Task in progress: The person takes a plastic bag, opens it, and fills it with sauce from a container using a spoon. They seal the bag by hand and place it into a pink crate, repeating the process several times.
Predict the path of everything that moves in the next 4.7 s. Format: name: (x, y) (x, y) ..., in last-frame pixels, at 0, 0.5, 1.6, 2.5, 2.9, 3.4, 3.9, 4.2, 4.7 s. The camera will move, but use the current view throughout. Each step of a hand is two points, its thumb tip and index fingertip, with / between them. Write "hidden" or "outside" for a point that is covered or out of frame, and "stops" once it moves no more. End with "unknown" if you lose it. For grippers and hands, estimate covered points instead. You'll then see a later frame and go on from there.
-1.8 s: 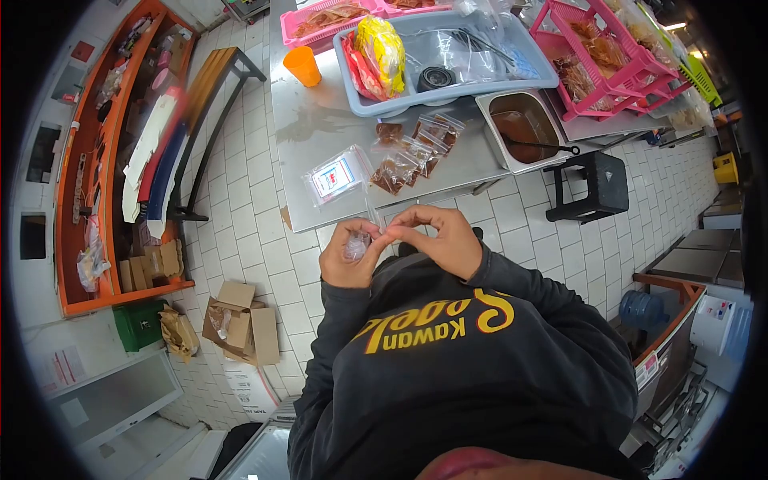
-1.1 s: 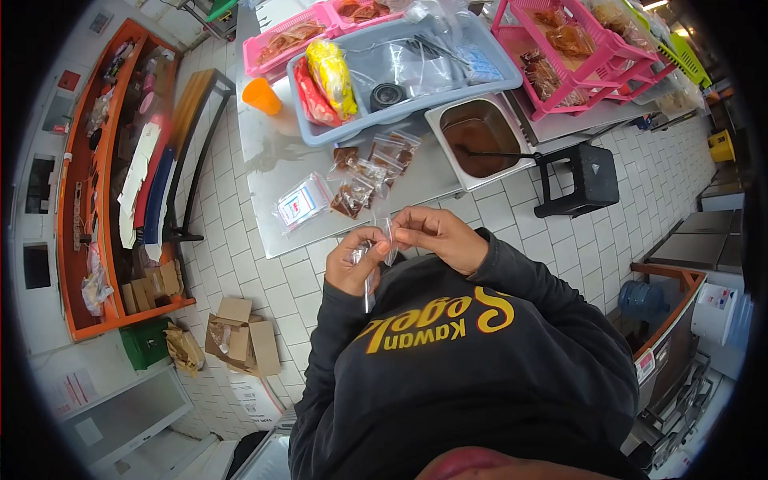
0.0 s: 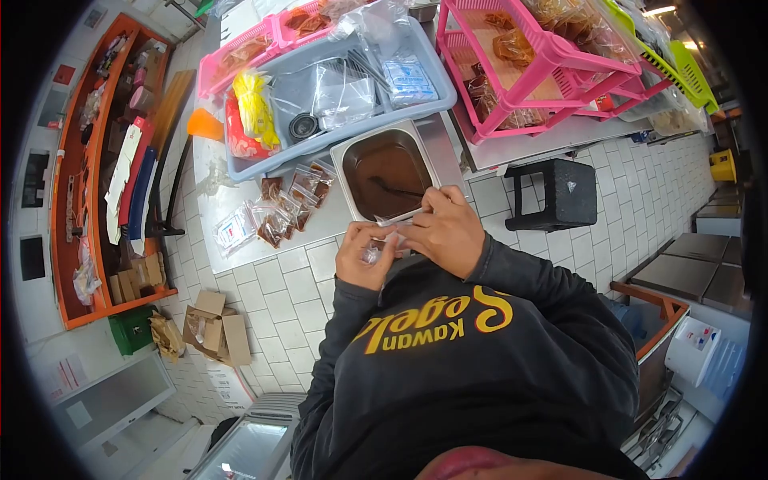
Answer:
black ladle: (406, 193) (416, 194) (423, 174) (427, 168) (419, 169) (420, 177) (434, 183) (441, 186) (441, 186)
bunch of empty clear bags: (370, 254) (372, 258) (353, 255) (350, 227) (340, 230) (340, 228) (341, 225) (304, 264) (257, 240)
small zip bag: (391, 232) (415, 239) (370, 229) (367, 200) (359, 202) (363, 199) (368, 194) (325, 216) (270, 211)
left hand: (398, 242)/(387, 226) (402, 258)/(392, 229) (377, 247)/(358, 223) (371, 216)/(353, 199) (363, 219)/(344, 203) unknown
right hand: (414, 246)/(408, 232) (434, 223)/(442, 187) (480, 152)/(466, 163) (480, 168)/(471, 166) (479, 159)/(465, 166) (490, 197)/(481, 191) (395, 193)/(385, 186) (346, 209)/(345, 211) (288, 213)/(282, 204)

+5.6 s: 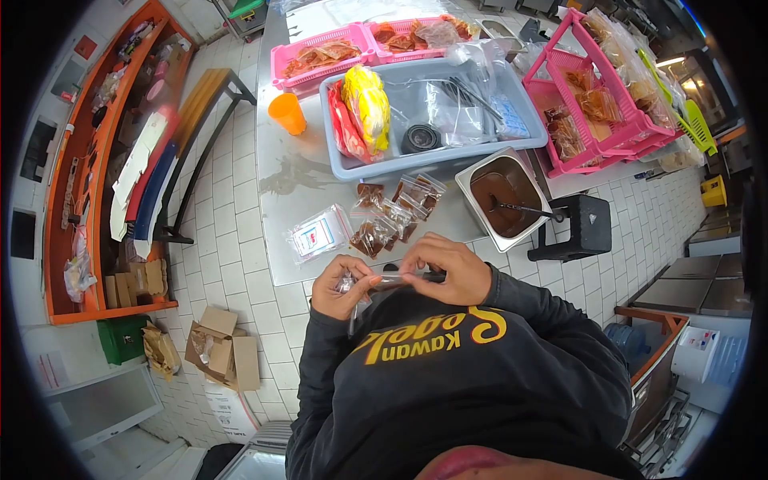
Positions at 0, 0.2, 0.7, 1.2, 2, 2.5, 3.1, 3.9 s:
bunch of empty clear bags: (352, 292) (350, 294) (366, 292) (350, 299) (361, 204) (370, 218) (340, 207) (397, 185)
small zip bag: (391, 277) (387, 277) (396, 269) (402, 230) hidden hidden hidden hidden
bunch of filled sauce bags: (395, 214) (395, 214) (395, 214) (395, 214) (402, 212) (405, 223) (410, 213) (419, 208)
left hand: (375, 278)/(369, 273) (375, 283)/(369, 276) (386, 279)/(379, 268) (362, 292)/(366, 283) (371, 198)/(370, 194) (377, 223)/(372, 205) (355, 199)/(349, 197) (412, 188)/(397, 181)
right hand: (411, 280)/(412, 268) (406, 284)/(411, 273) (405, 273)/(403, 266) (407, 225)/(410, 219) (419, 228)/(418, 222) (415, 247)/(411, 237) (411, 225)/(410, 220) (431, 252)/(422, 238)

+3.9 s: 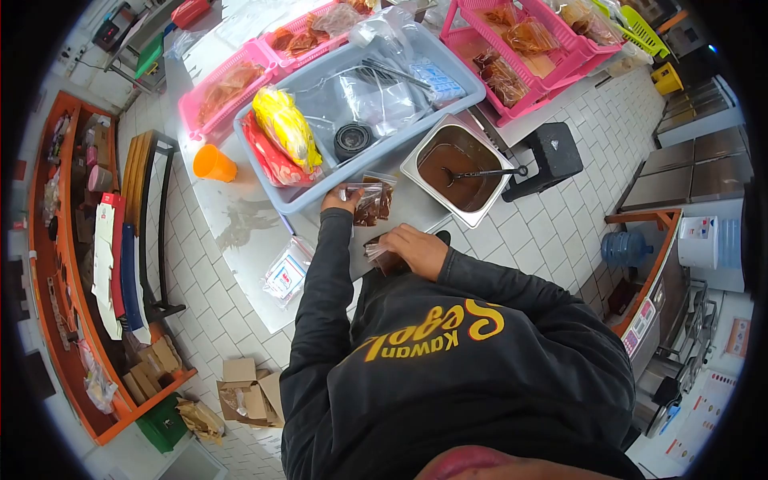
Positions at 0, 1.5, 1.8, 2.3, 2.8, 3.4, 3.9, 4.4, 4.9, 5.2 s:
bunch of empty clear bags: (346, 193) (342, 239) (351, 236) (570, 87) (604, 28) (598, 42) (587, 41) (604, 25) (538, 165) (531, 206)
bunch of filled sauce bags: (374, 210) (375, 231) (388, 237) (639, 80) (612, 27) (606, 31) (606, 28) (596, 27) stops
left hand: (361, 191)/(344, 188) (360, 235)/(352, 232) (372, 234)/(366, 225) (577, 92)/(591, 64) (610, 27)/(616, 17) (603, 43)/(604, 33) (597, 42)/(583, 35) (614, 37)/(606, 12) (544, 151)/(515, 132) (525, 194)/(511, 181)
right hand: (401, 254)/(387, 245) (386, 242)/(373, 231) (396, 231)/(380, 217) (643, 79)/(649, 62) (605, 22)/(606, 15) (603, 24)/(605, 17) (613, 35)/(614, 17) (637, 47)/(642, 32) (553, 157)/(543, 145) (545, 174)/(538, 173)

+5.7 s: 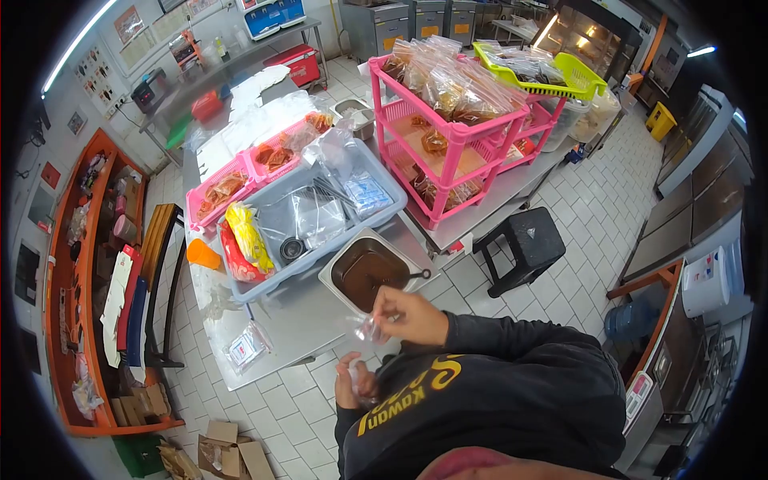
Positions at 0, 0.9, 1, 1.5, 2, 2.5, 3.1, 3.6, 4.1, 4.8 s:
black ladle: (408, 277) (408, 277) (408, 277) (408, 277) (408, 277) (408, 277) (408, 277) (393, 274) (394, 269) (391, 258)
bunch of empty clear bags: (359, 378) (341, 401) (338, 403) (343, 412) (342, 403) (366, 349) (399, 354) (390, 356) (381, 351) (371, 328)
small zip bag: (370, 330) (350, 384) (348, 384) (338, 373) (349, 362) (380, 321) (407, 324) (384, 330) (367, 322) (357, 294)
left hand: (343, 366)/(354, 355) (364, 389)/(352, 393) (362, 391)/(350, 395) (344, 393)/(340, 387) (346, 382)/(341, 376) (374, 339)/(372, 325) (422, 339)/(402, 311) (398, 335)/(378, 324) (382, 328)/(360, 318) (372, 300)/(349, 292)
right hand: (379, 322)/(380, 317) (361, 400)/(356, 387) (361, 393)/(358, 385) (355, 384)/(347, 381) (365, 349)/(360, 339) (392, 318)/(394, 302) (423, 320)/(416, 298) (409, 256)/(406, 259) (421, 228)/(415, 244) (430, 229)/(421, 235)

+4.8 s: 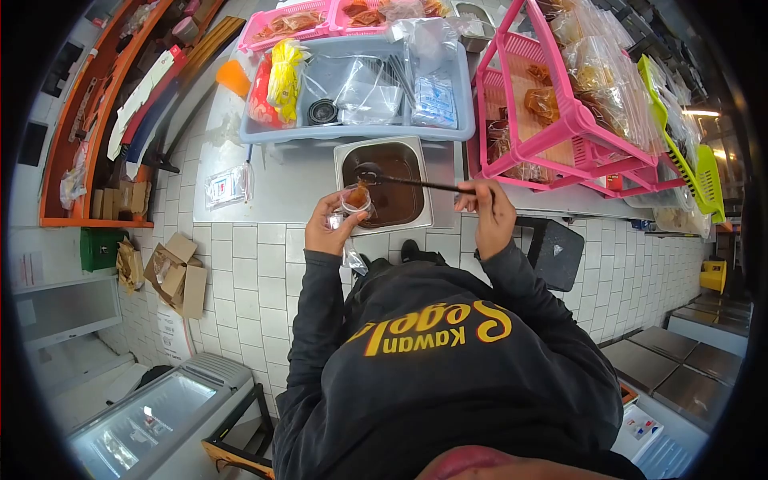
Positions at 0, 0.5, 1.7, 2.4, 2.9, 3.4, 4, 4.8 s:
bunch of empty clear bags: (347, 244) (326, 248) (335, 259) (298, 288) (252, 297) (250, 290) (273, 312) (260, 298)
small zip bag: (355, 199) (336, 209) (359, 203) (330, 221) (303, 261) (307, 239) (308, 178) (308, 178)
left hand: (365, 216)/(348, 192) (345, 223)/(326, 201) (355, 224)/(346, 189) (315, 251)/(307, 238) (271, 278)/(267, 276) (249, 263)/(245, 253) (275, 295)/(272, 277) (284, 297)/(275, 296)
right hand: (475, 190)/(462, 187) (464, 180)/(449, 188) (387, 200)/(377, 202) (345, 230)/(344, 217) (291, 278)/(299, 270) (269, 258)/(270, 246) (278, 281)/(284, 278) (281, 301)/(286, 291)

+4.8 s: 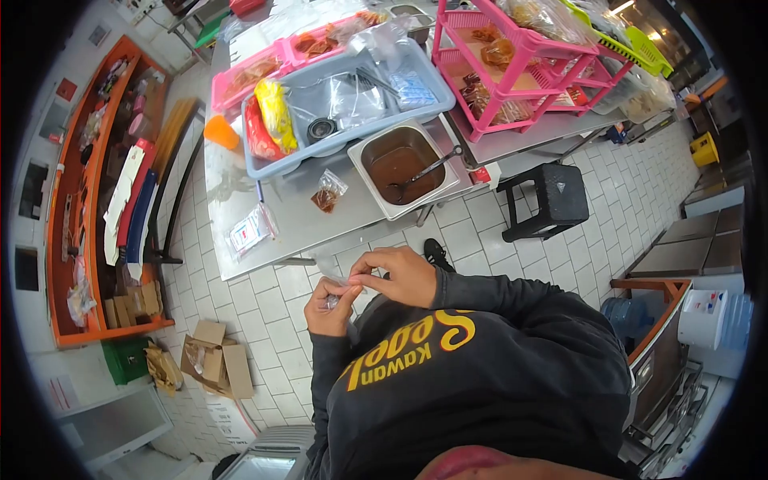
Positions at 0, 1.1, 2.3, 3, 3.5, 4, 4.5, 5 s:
black ladle: (427, 170) (427, 170) (417, 166) (423, 156) (430, 156) (421, 175) (429, 138) (429, 148)
bunch of empty clear bags: (331, 301) (379, 255) (396, 241) (385, 224) (375, 199) (373, 196) (373, 202) (378, 192)
small zip bag: (335, 271) (404, 232) (402, 219) (390, 199) (387, 179) (383, 171) (383, 178) (391, 169)
left hand: (356, 289)/(346, 292) (400, 237)/(399, 236) (412, 229)/(392, 213) (404, 207)/(379, 197) (397, 187)/(372, 176) (397, 180)/(372, 169) (395, 189)/(370, 178) (402, 180)/(380, 168)
right hand: (360, 284)/(360, 274) (422, 222)/(428, 205) (447, 143)/(439, 144) (470, 111)/(460, 121) (486, 128)/(477, 129) (449, 142)/(440, 148) (480, 100)/(465, 109) (475, 123)/(462, 128)

